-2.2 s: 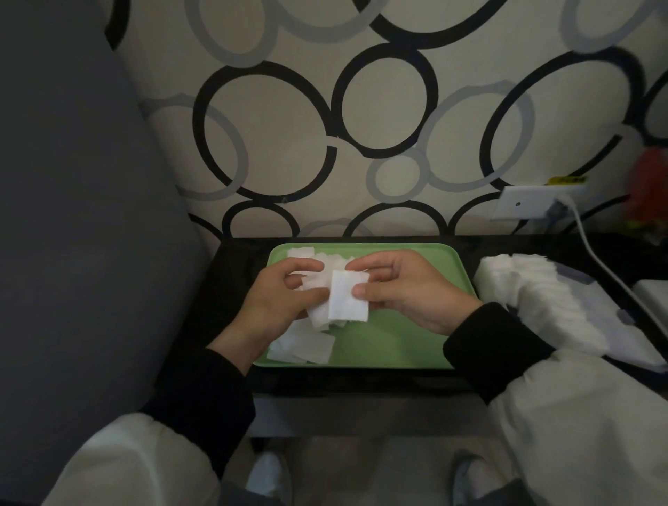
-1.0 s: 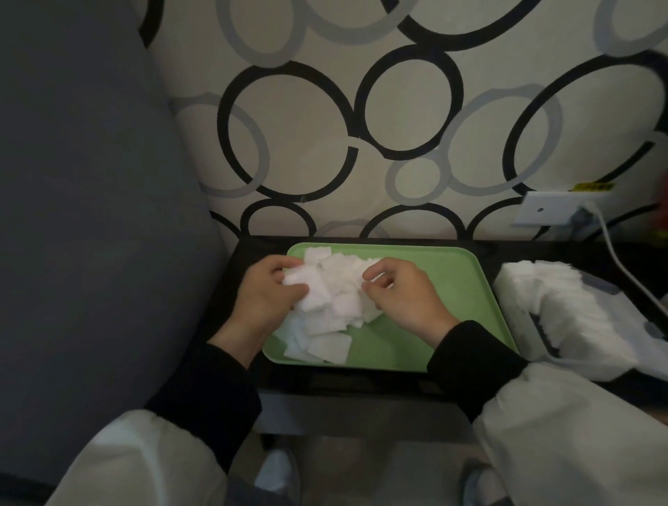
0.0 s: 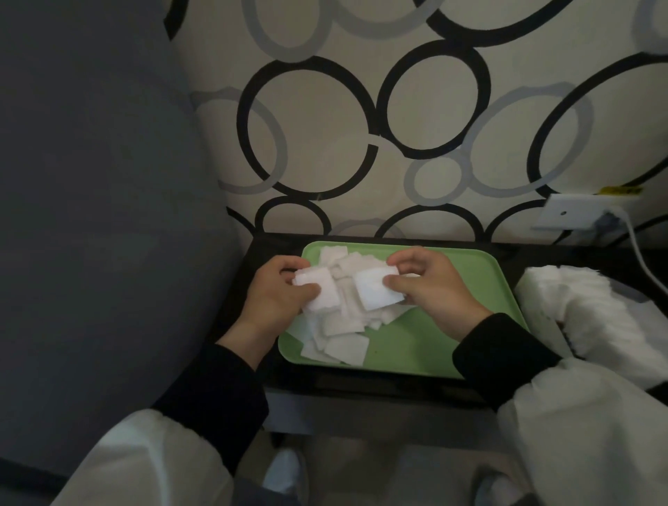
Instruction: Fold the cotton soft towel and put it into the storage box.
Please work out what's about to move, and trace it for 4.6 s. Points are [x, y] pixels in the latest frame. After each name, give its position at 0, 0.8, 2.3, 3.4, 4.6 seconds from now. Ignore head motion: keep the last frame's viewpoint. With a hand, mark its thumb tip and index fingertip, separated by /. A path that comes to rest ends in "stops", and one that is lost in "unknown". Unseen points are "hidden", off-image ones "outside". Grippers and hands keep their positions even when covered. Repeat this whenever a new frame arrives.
white cotton pad stack: [318, 289] [394, 291] [566, 303] hidden hidden
white cotton pad: [378, 287] [398, 291] hidden hidden hidden
left hand: [318, 286]/[308, 264] [384, 275]/[388, 271] [581, 344]/[580, 332] [451, 305]/[446, 297] [340, 345]/[334, 319]
right hand: [385, 280]/[387, 265] [398, 282]/[407, 262] [572, 303]/[562, 289] [457, 285]/[452, 285] [396, 346]/[394, 323]

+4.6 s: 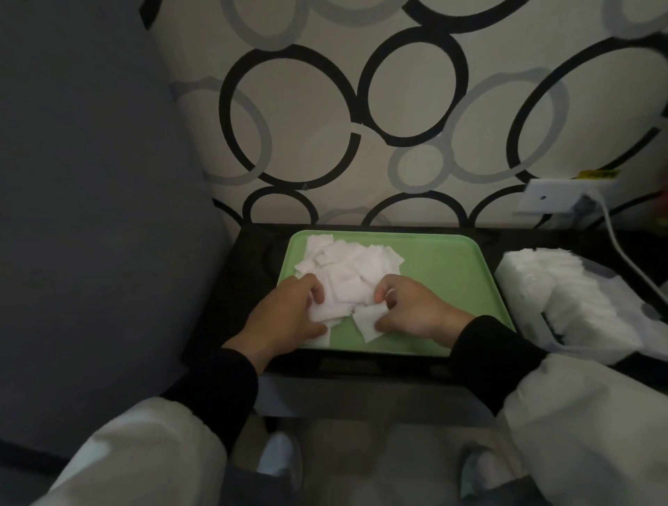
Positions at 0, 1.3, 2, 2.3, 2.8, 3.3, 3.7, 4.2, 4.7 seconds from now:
white cotton pad stack: [371, 320] [374, 283] [377, 276] [378, 274] [388, 268] [391, 276] [391, 274] [433, 278] [555, 247]
left hand: [325, 329]/[319, 304] [349, 263]/[352, 262] [363, 267]/[366, 265] [359, 262]/[360, 261] [352, 246]/[357, 248] [386, 272]/[384, 262] [388, 271]/[380, 265] [428, 276]/[416, 262] [495, 291]/[488, 286]
right hand: [379, 328]/[377, 306] [383, 288]/[383, 272] [385, 276]/[389, 257] [386, 276]/[385, 263] [395, 270]/[394, 259] [407, 268]/[401, 264] [400, 273]/[394, 265] [433, 279]/[427, 264] [554, 250]/[557, 245]

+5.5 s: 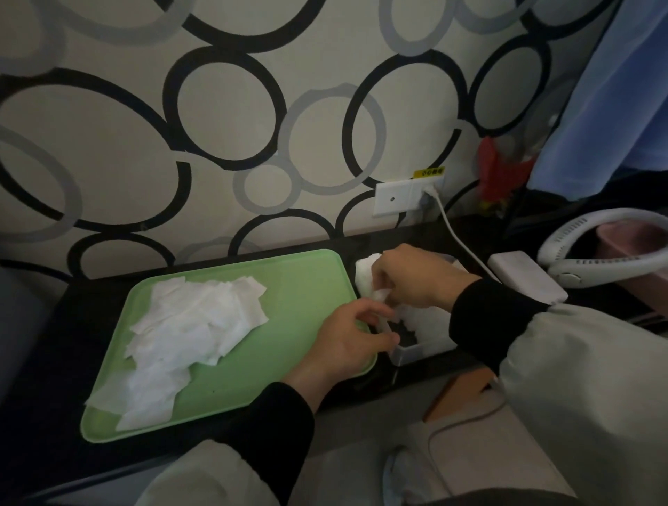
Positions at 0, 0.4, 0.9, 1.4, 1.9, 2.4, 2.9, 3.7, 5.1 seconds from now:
white cotton pad stack: hidden hidden hidden hidden [247, 300] [226, 302] [177, 318] [175, 322] [206, 329]
left hand: [398, 338]/[394, 315] [390, 331]/[392, 314] [338, 309]/[343, 305] [188, 321]/[192, 311] [180, 321]/[179, 313] [220, 304]/[209, 283] [180, 302]/[175, 296] [181, 307]/[179, 301] [204, 326]/[207, 316]
right hand: [387, 299]/[375, 286] [396, 301]/[385, 307] [353, 284]/[343, 294] [248, 312]/[251, 299] [257, 313]/[253, 299] [236, 309]/[228, 295] [245, 300]/[252, 288] [251, 277]/[243, 273] [239, 338]/[242, 332]

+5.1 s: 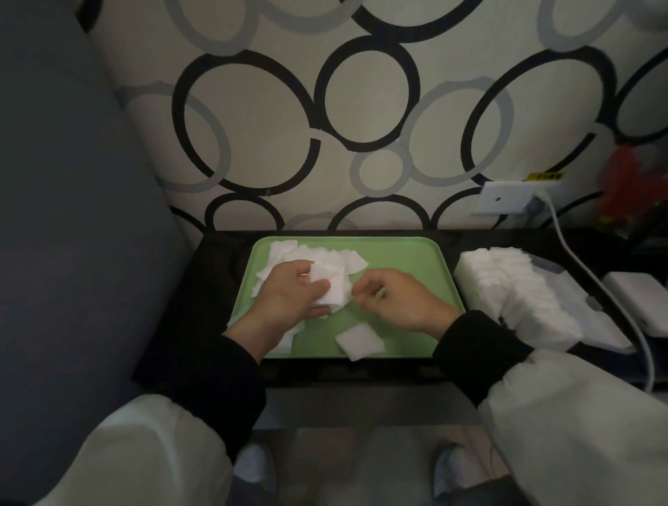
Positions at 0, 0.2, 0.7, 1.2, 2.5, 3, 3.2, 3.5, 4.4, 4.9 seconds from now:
white cotton pad stack: [329, 285] [321, 302] [321, 301] [347, 282] [471, 278] [510, 290] [504, 293] [493, 297] hidden hidden
white cotton pad: [360, 341] [354, 342] [362, 319] [350, 280] hidden hidden hidden hidden hidden hidden
left hand: [328, 282]/[331, 275] [321, 303]/[321, 289] [321, 299]/[322, 289] [344, 286]/[348, 277] [447, 294]/[442, 282] [503, 323]/[509, 316] [502, 324]/[507, 318] [500, 321]/[504, 316] [371, 276]/[371, 267] [288, 277]/[289, 270]
right hand: [354, 299]/[354, 295] [353, 345]/[345, 321] [358, 320]/[354, 300] [348, 280]/[352, 272] [474, 278]/[468, 271] [512, 291]/[508, 278] [511, 294]/[496, 286] [498, 299]/[487, 292] [397, 282]/[390, 283] [331, 261]/[350, 259]

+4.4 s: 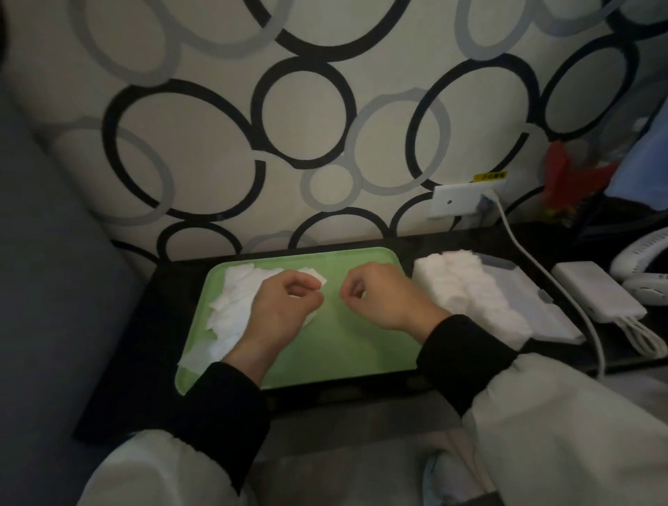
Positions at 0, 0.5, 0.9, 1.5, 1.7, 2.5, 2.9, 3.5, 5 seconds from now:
white cotton pad stack: hidden [295, 282] [284, 283] [282, 293] [286, 287] [289, 287] [290, 290] [248, 281] [302, 287]
left hand: [321, 295]/[320, 286] [237, 306]/[236, 298] [240, 304]/[238, 297] [274, 283]/[281, 279] [272, 279]/[281, 278] [285, 290]/[292, 277] [271, 274]/[286, 277] [246, 275]/[244, 269] [297, 281]/[305, 276]
right hand: [348, 298]/[341, 301] [283, 284]/[304, 278] [281, 290]/[300, 268] [288, 299]/[289, 288] [295, 285]/[298, 282] [289, 284]/[295, 279] [291, 286]/[298, 283] [318, 275]/[312, 262] [304, 281]/[306, 279]

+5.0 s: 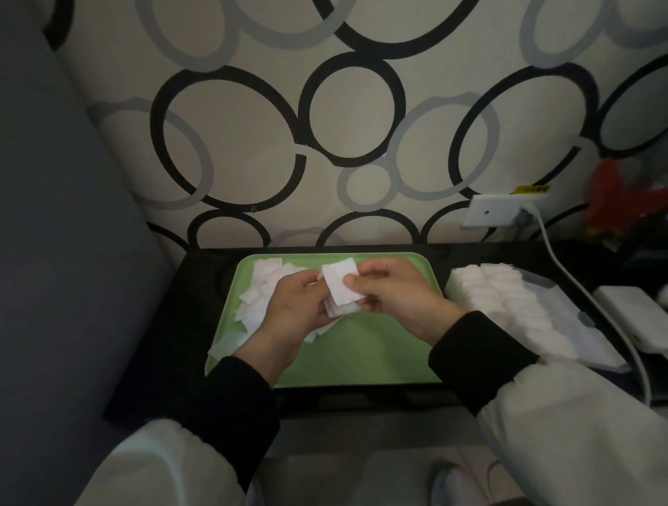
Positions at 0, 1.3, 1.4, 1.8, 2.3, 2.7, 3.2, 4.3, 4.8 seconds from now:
white cotton pad stack: [341, 287] [523, 283] [513, 299] [495, 325] [488, 327] hidden hidden hidden hidden
white cotton pad: hidden hidden hidden hidden hidden hidden hidden [319, 316] [240, 297]
left hand: [337, 280]/[344, 276] [472, 327]/[468, 317] [481, 332]/[473, 320] [493, 347]/[472, 324] [494, 351]/[475, 328] [457, 337]/[441, 321] [311, 327]/[316, 319] [303, 327]/[291, 294] [242, 292]/[239, 283]
right hand: [345, 281]/[347, 279] [520, 276]/[521, 277] [513, 300]/[518, 294] [498, 336]/[482, 320] [494, 328]/[485, 315] [508, 303]/[487, 288] [347, 325]/[342, 325] [316, 317]/[311, 287] [297, 318]/[290, 293]

